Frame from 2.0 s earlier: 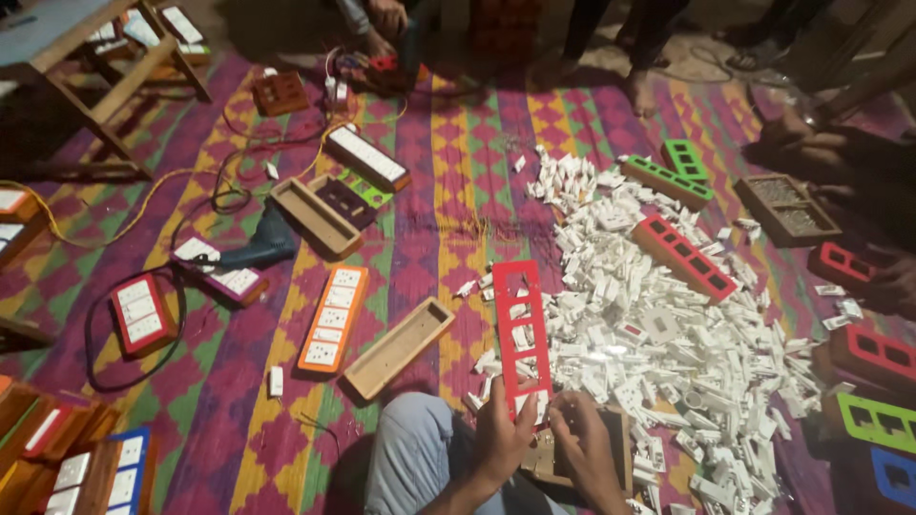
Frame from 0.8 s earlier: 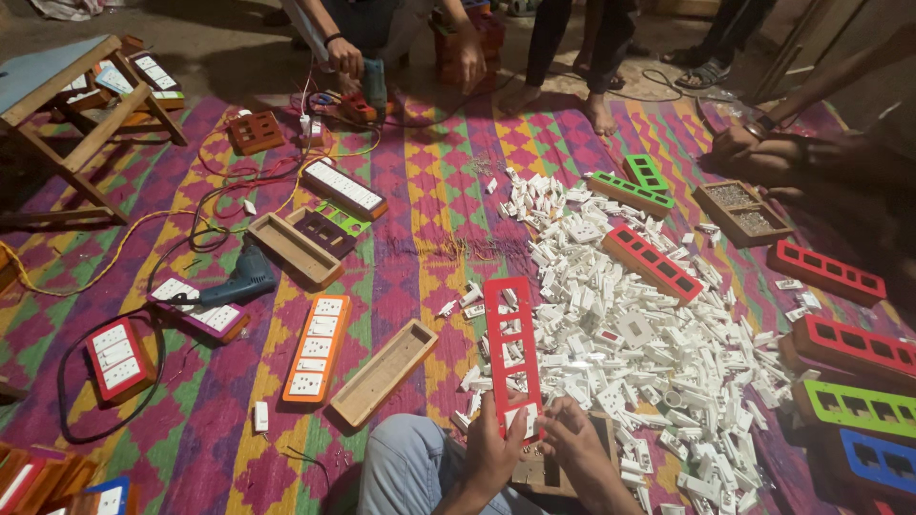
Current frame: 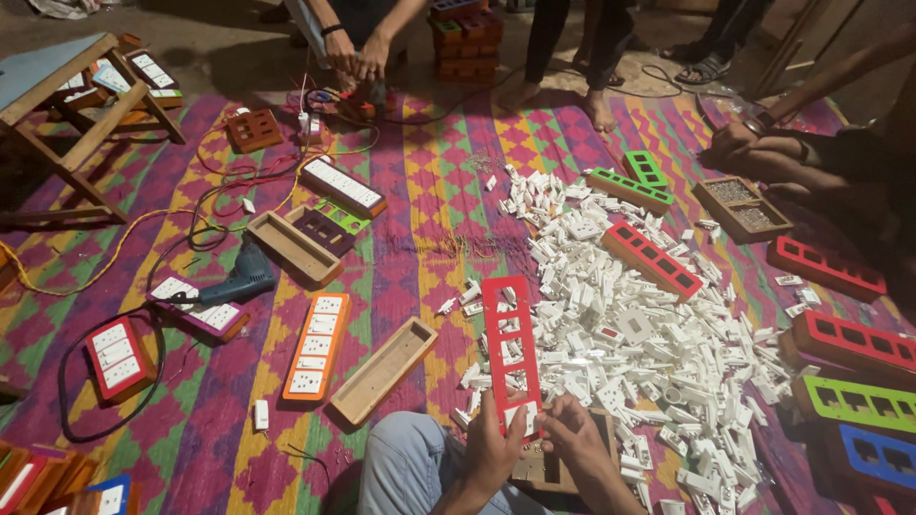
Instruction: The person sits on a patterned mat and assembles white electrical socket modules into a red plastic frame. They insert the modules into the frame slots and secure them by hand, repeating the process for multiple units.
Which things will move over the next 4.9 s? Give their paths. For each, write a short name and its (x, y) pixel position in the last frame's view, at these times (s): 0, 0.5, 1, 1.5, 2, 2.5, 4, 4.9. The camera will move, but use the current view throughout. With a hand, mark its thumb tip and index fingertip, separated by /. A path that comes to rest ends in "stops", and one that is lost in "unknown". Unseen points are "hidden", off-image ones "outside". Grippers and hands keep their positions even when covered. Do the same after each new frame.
red plastic switchboard frame: (511, 355) (507, 358) (521, 358) (540, 447) (548, 450) (481, 421) (495, 469) (490, 454)
white socket module: (521, 418) (520, 420) (541, 420) (606, 473) (598, 434) (473, 355) (489, 406) (490, 398)
left hand: (523, 408)/(512, 393) (521, 407)/(511, 392) (534, 413)/(516, 394) (598, 508)/(616, 450) (595, 481)/(593, 413) (464, 372)/(486, 363) (463, 400)/(508, 411) (464, 398)/(507, 401)
right hand: (540, 418)/(553, 415) (539, 417)/(536, 399) (560, 414)/(563, 394) (614, 442)/(605, 429) (658, 414)/(641, 409) (590, 463)/(585, 442) (581, 451)/(579, 447) (594, 450)/(588, 445)

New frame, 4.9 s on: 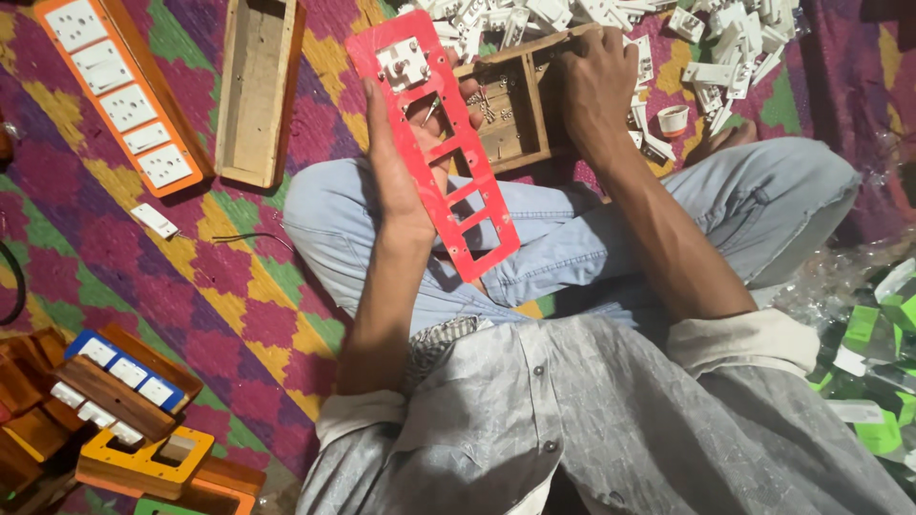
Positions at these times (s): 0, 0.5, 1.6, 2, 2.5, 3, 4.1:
red plastic switchboard frame: (434, 145) (436, 146) (513, 159) (512, 149) (512, 151) (510, 150) (501, 159)
white socket module: (404, 64) (404, 63) (516, 75) (516, 69) (517, 72) (516, 72) (502, 69)
left hand: (362, 87)/(431, 54) (364, 85)/(430, 53) (487, 73)/(539, 90) (486, 67)/(533, 72) (491, 71)/(537, 79) (486, 67)/(540, 80) (472, 67)/(522, 75)
right hand: (566, 58)/(557, 53) (562, 60)/(553, 47) (547, 72)/(546, 56) (543, 67)/(539, 56) (547, 70)/(548, 57) (545, 67)/(543, 53) (537, 90)/(535, 70)

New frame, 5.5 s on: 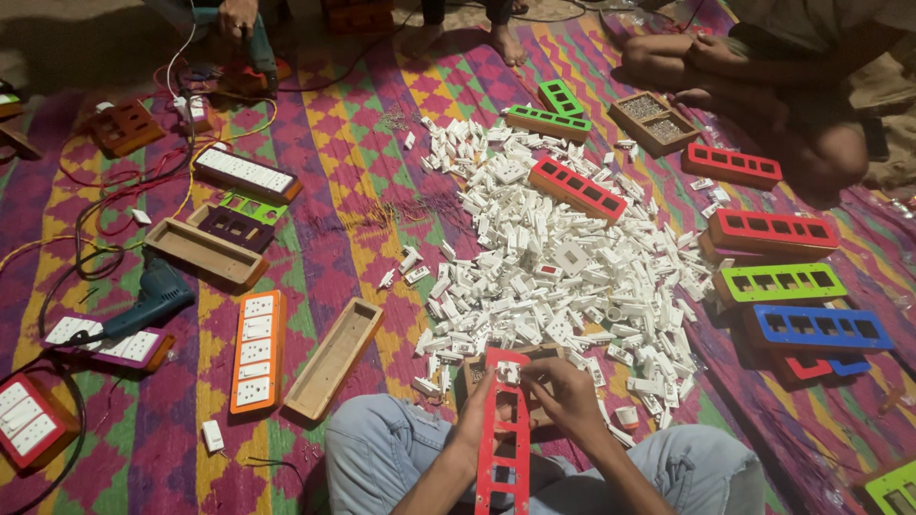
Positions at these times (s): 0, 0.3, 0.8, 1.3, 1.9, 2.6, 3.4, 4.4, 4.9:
left hand: (489, 367)/(519, 372) (489, 368)/(521, 377) (488, 367)/(524, 376) (480, 366)/(520, 376) (487, 368)/(524, 381) (487, 367)/(517, 375) (499, 371)/(533, 385) (506, 380)/(528, 391) (499, 374)/(530, 383)

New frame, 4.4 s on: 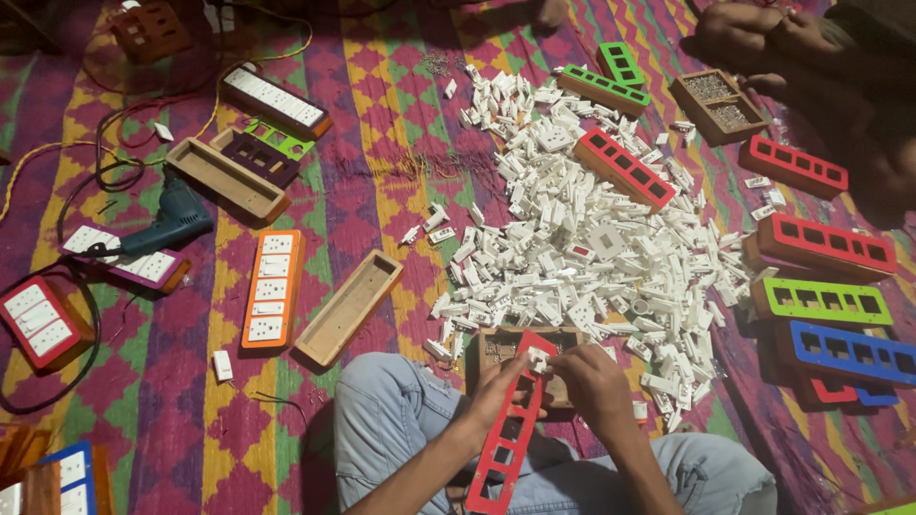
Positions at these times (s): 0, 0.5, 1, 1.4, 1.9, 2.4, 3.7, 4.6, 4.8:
white socket module: (537, 359) (536, 355) (535, 356) (530, 351) (529, 354) (532, 354) (534, 380) (535, 381) (525, 373)
left hand: (523, 356)/(542, 370) (517, 350)/(545, 363) (513, 350)/(546, 365) (507, 348)/(540, 361) (506, 350)/(540, 362) (510, 351)/(540, 366) (503, 372)/(548, 389) (503, 372)/(545, 389) (494, 368)/(535, 379)
right hand: (556, 371)/(555, 362) (553, 366)/(555, 358) (554, 368)/(558, 360) (547, 369)/(552, 359) (546, 371)/(548, 357) (552, 368)/(553, 355) (550, 388)/(564, 379) (550, 390)/(567, 377) (537, 399)/(552, 364)

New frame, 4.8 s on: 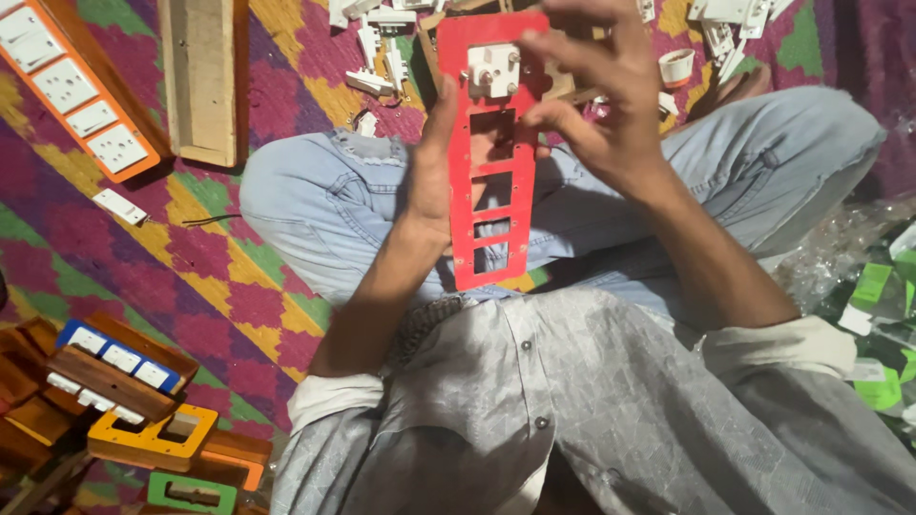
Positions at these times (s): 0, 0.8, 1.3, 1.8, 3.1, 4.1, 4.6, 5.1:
red plastic switchboard frame: (492, 149) (483, 147) (480, 146) (478, 144) (486, 96) (363, 9) outside (461, 10)
white socket module: (494, 70) (482, 67) (474, 64) (473, 64) (435, 18) (326, 80) (357, 74) (390, 75)
left hand: (440, 84)/(511, 71) (425, 83)/(511, 73) (419, 75)/(502, 64) (419, 80)/(503, 66) (346, 79)/(405, 22) (307, 77)/(301, 41) (320, 68)/(334, 39) (349, 58)/(372, 32)
right hand: (519, 107)/(535, 42) (515, 111)/(530, 62) (506, 123)/(514, 78) (502, 124)/(510, 95) (509, 118)/(507, 41) unknown

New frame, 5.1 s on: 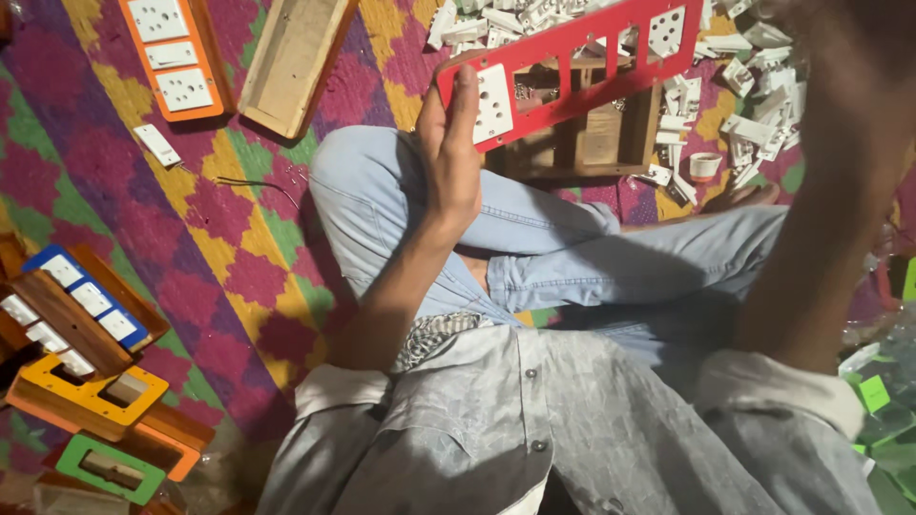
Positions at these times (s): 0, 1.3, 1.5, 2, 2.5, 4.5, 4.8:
red plastic switchboard frame: (570, 69) (575, 123) (575, 125) (596, 123) (592, 113) (507, 110) (525, 104)
white socket module: (487, 103) (543, 112) (538, 111) (536, 104) (524, 96) (419, 101) (431, 100)
white switch module: hidden (568, 118) (562, 129) (561, 125) (556, 120) (476, 110) (488, 106)
left hand: (459, 78)/(482, 63) (541, 78)/(553, 81) (561, 94)/(552, 84) (567, 105)/(545, 79) (555, 90)/(534, 74) (456, 98)/(416, 70) (475, 95)/(435, 70)
right hand: (771, 55)/outside (575, 115)/(589, 85) (575, 124)/(581, 97) (574, 117)/(591, 93) (565, 130)/(578, 92) unknown

